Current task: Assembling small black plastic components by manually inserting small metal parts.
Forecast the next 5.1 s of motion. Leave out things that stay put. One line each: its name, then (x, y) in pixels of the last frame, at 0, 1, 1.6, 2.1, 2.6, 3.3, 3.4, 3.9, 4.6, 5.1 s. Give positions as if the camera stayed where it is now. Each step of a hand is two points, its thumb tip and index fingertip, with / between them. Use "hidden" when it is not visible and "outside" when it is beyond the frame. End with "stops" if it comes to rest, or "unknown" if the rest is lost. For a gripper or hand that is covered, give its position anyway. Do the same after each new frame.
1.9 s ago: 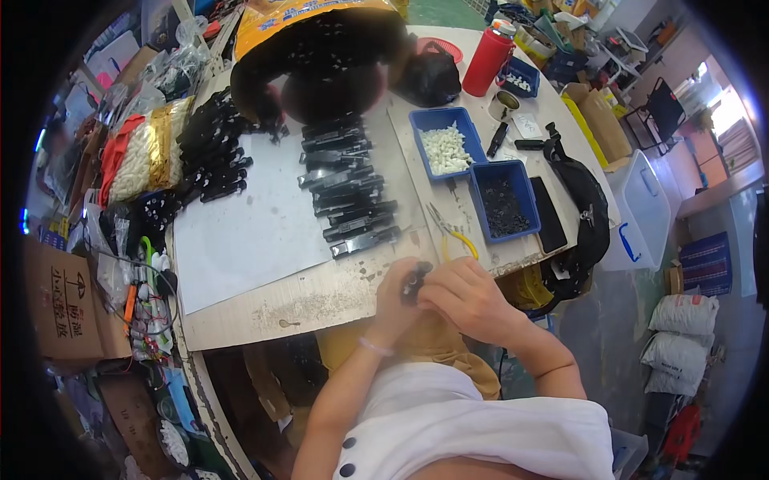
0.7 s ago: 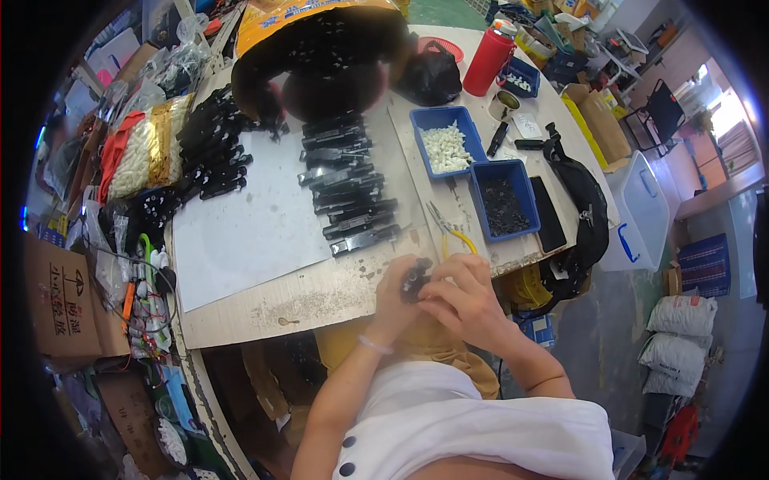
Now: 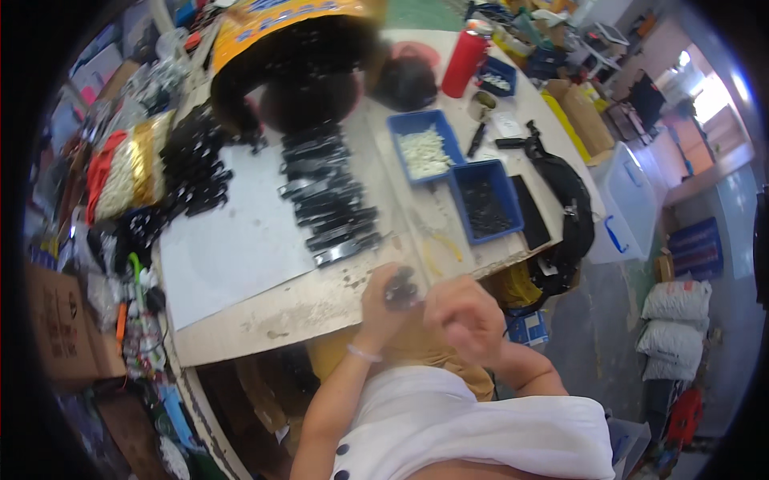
bundle of black plastic components: (400, 289) (384, 290) (388, 277) (397, 288) (400, 287) (401, 293) (401, 292) (401, 297) (387, 287) (386, 289)
right hand: (439, 332)/(434, 321) (546, 425)/(522, 423) (479, 312)/(444, 308) (419, 150)/(417, 148) (418, 147)/(420, 139) (416, 276)/(415, 270) (416, 275)/(414, 268) (425, 290)/(425, 283) (659, 351)/(640, 430) (614, 314)/(623, 417)

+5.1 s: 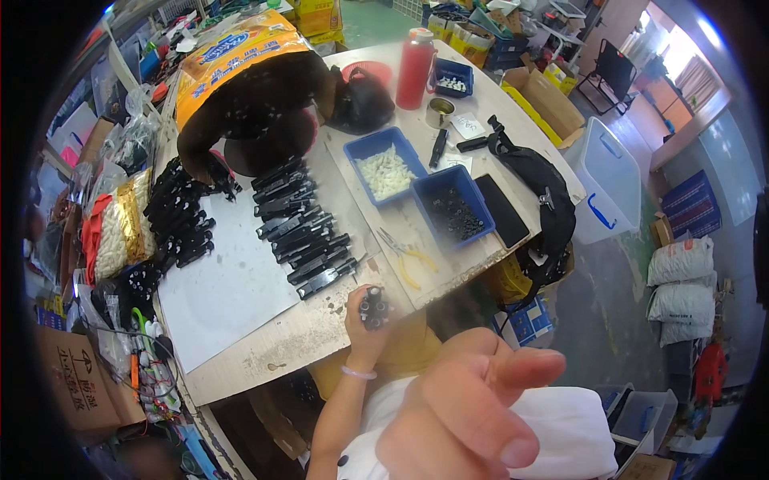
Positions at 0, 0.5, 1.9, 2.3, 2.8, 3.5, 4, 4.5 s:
right hand: (537, 339)/(505, 463) (406, 154)/(382, 158) (405, 315)/(385, 305) (401, 316)/(379, 306) (410, 313)/(405, 307) (385, 202)/(388, 199) (386, 188)/(392, 180) (391, 181)/(387, 178)

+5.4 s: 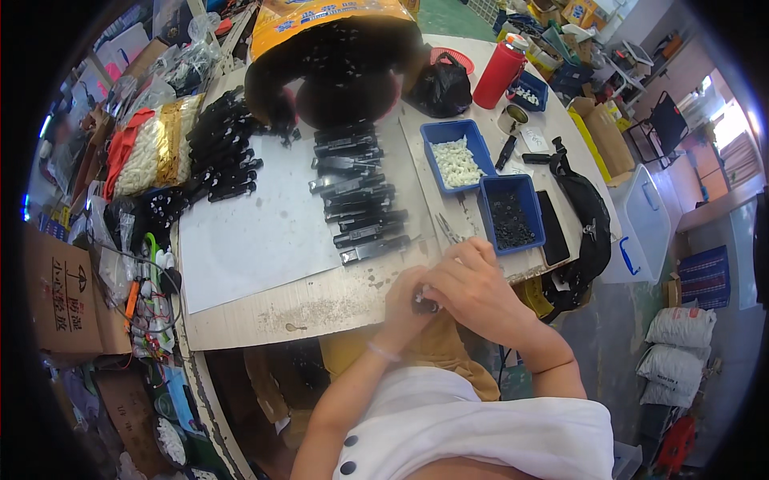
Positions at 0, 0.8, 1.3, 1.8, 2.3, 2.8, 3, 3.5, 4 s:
bundle of black plastic components: (424, 299) (430, 288) (423, 273) (417, 254) (417, 256) (409, 255) (403, 257) (411, 266) (419, 281)
left hand: (439, 301)/(427, 272) (435, 293)/(425, 267) (434, 285)/(421, 256) (430, 265)/(411, 237) (428, 266)/(409, 238) (422, 261)/(403, 241) (417, 263)/(398, 239) (426, 273)/(408, 248) (438, 289)/(415, 261)
right hand: (436, 295)/(434, 289) (451, 191)/(454, 188) (451, 153)/(452, 148) (479, 283)/(482, 274) (453, 301)/(452, 291) (483, 303)/(486, 297) (487, 296)/(489, 288) (447, 288)/(447, 284) (440, 299)/(439, 295)

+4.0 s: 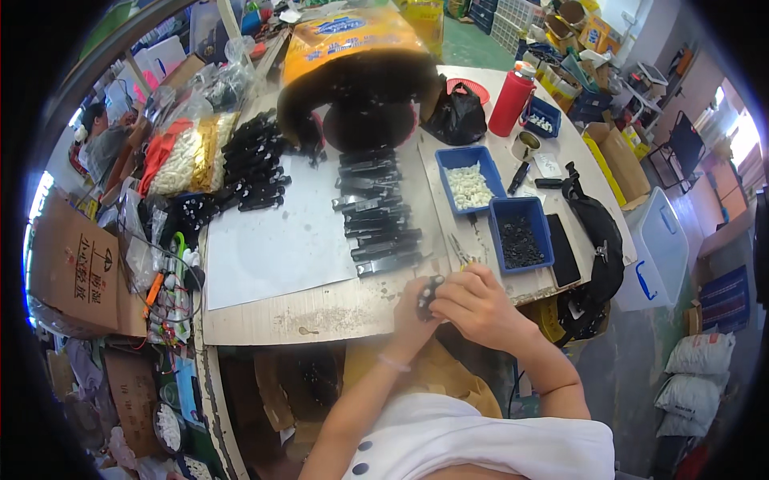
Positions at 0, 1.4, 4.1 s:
bundle of black plastic components: (429, 298) (427, 300) (422, 248)
left hand: (447, 307)/(426, 279) (440, 310)/(430, 285) (409, 274)/(418, 234)
right hand: (444, 310)/(442, 306) (446, 325)/(441, 312) (303, 479)/(289, 471)

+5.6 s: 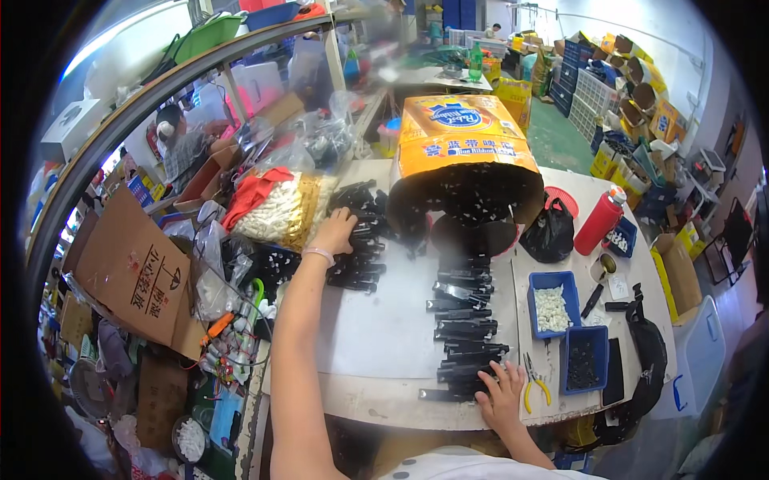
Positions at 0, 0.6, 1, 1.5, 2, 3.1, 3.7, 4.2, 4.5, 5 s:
bundle of black plastic components: (356, 254) (356, 254) (362, 263) (373, 300) (404, 375) (485, 413) (512, 419) stops
left hand: (345, 246)/(355, 219) (347, 262)/(355, 240) (353, 268)/(364, 245) (386, 306)/(374, 290) (429, 380)/(400, 354) (502, 427)/(491, 397) (516, 426)/(519, 398) stops
right hand: (475, 396)/(480, 376) (473, 392)/(478, 375) (472, 390)/(476, 374) (476, 392)/(479, 376) (401, 394)/(411, 352) (573, 367)/(577, 365) (543, 404)/(544, 399) (539, 405)/(537, 396) (547, 408)/(537, 401) (586, 402)/(582, 396)

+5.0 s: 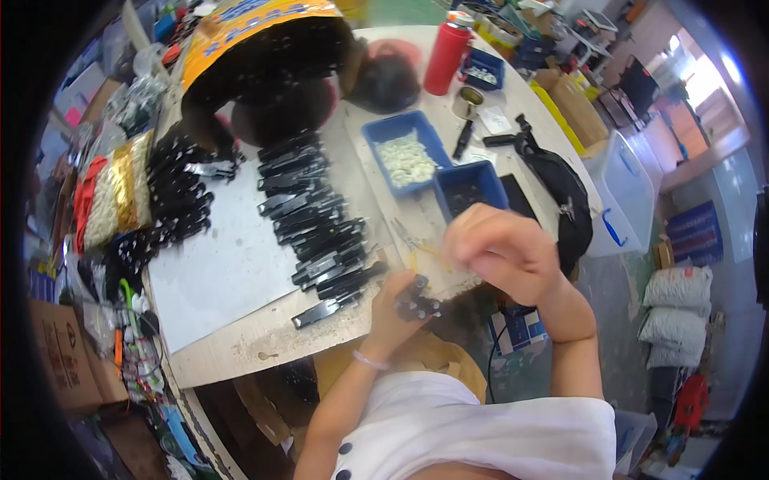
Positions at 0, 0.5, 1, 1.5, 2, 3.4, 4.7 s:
bundle of black plastic components: (417, 301) (391, 298) (394, 299) (401, 306) (408, 310) (415, 306) (420, 306)
left hand: (431, 307)/(413, 274) (420, 303)/(394, 275) (414, 300)/(386, 279) (425, 303)/(399, 278) (427, 305)/(407, 280) (427, 307)/(409, 279) (429, 308)/(413, 279)
right hand: (474, 269)/(460, 263) (668, 358)/(618, 440) (638, 385)/(589, 451) (572, 241)/(549, 255) (469, 226)/(471, 220) (433, 317)/(439, 305) (441, 278)/(445, 269)

